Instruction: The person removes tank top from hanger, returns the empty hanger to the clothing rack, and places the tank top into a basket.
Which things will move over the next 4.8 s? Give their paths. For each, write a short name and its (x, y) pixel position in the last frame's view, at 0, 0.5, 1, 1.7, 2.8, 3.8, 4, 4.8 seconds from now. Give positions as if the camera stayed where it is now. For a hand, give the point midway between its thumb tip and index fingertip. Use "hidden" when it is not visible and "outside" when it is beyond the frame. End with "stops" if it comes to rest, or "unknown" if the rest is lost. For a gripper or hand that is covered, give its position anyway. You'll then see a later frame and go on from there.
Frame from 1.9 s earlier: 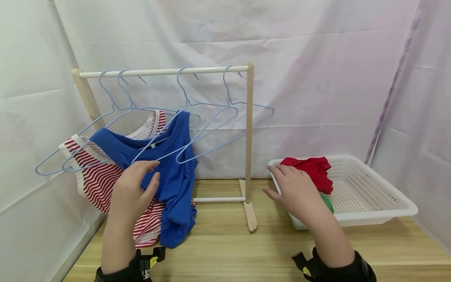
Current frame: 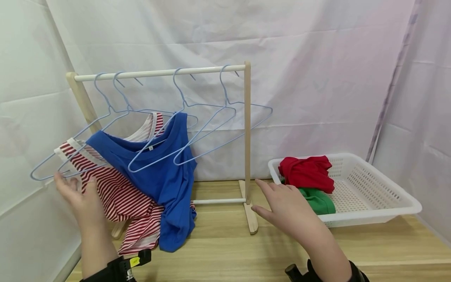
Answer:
light blue wire hanger: (130, 128) (135, 131) (138, 131) (142, 131) (137, 126) stops
left hand: (68, 176) (73, 173) (87, 174) (85, 167) (80, 168) (78, 168) (77, 168) (70, 169)
right hand: (255, 196) (253, 199) (249, 201) (247, 201) (242, 206) stops

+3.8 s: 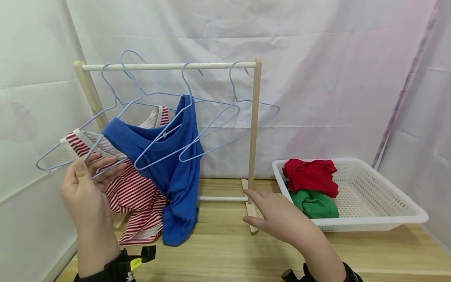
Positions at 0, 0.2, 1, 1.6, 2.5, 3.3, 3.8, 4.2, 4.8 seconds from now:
blue tank top: (166, 158) (165, 159) (164, 159) (156, 177) (167, 186) (175, 199) (175, 203) (178, 207) (183, 212)
light blue wire hanger: (144, 118) (143, 118) (144, 118) (141, 139) (158, 154) (177, 175) (185, 182) (192, 191) (199, 203)
left hand: (84, 158) (83, 158) (76, 159) (75, 165) (87, 171) (109, 174) (115, 174) (120, 174) (128, 177)
right hand: (244, 206) (243, 206) (243, 207) (243, 207) (245, 204) (233, 199) (237, 201) (237, 207) (241, 224)

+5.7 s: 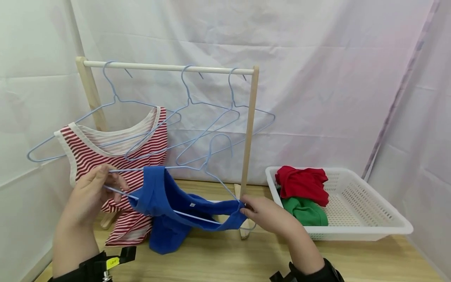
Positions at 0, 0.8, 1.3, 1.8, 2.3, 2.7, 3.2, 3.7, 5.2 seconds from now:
blue tank top: (179, 210) (186, 212) (187, 218) (188, 217) (187, 216) (194, 215) (198, 215) (205, 212) (210, 212)
light blue wire hanger: (196, 193) (227, 201) (226, 205) (226, 203) (225, 200) (230, 198) (237, 196) (247, 191) (259, 183)
left hand: (110, 176) (148, 187) (174, 193) (181, 195) (181, 196) (186, 196) (186, 198) (181, 194) (165, 188)
right hand: (241, 213) (241, 197) (236, 199) (235, 194) (235, 192) (242, 188) (249, 184) (260, 177) (273, 172)

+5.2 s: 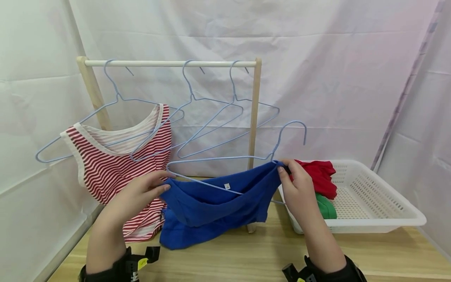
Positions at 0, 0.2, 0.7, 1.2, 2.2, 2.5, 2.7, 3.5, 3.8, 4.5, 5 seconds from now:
blue tank top: (215, 208) (214, 208) (212, 215) (213, 215) (212, 219) stops
light blue wire hanger: (264, 179) (261, 181) (247, 190) (242, 196) (235, 195) (230, 193) (226, 192) (206, 182) (201, 179) (195, 177) (193, 177)
left hand: (170, 185) (168, 187) (176, 185) (193, 190) (197, 191) (191, 186) (186, 184) (164, 171) (158, 169) (152, 167) (149, 168)
right hand: (278, 167) (275, 169) (260, 177) (254, 180) (248, 183) (248, 182) (248, 183) (253, 179) (254, 179) stops

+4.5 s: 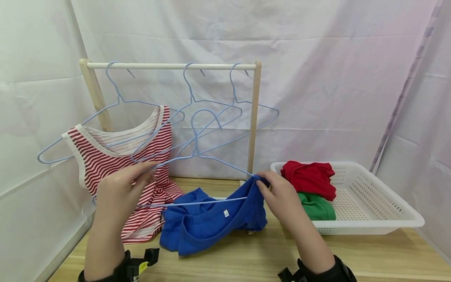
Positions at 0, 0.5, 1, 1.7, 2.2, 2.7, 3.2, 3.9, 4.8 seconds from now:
light blue wire hanger: (196, 178) (194, 178) (192, 178) (190, 178) (189, 177) (187, 177) (185, 171) (197, 178) (207, 180)
left hand: (152, 168) (150, 169) (148, 168) (147, 169) (145, 169) (143, 169) (142, 168) (155, 173) (166, 176)

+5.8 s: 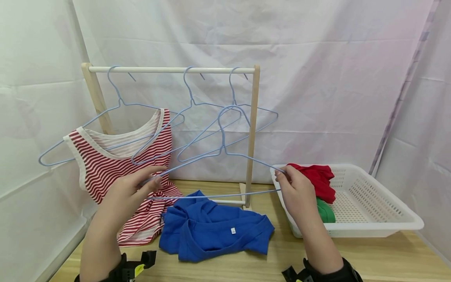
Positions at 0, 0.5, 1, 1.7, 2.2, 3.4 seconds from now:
light blue wire hanger: (223, 174) (229, 171) (233, 168) (224, 168) (202, 162) (143, 130)
left hand: (160, 175) (159, 175) (154, 173) (132, 177) (113, 172) (83, 176)

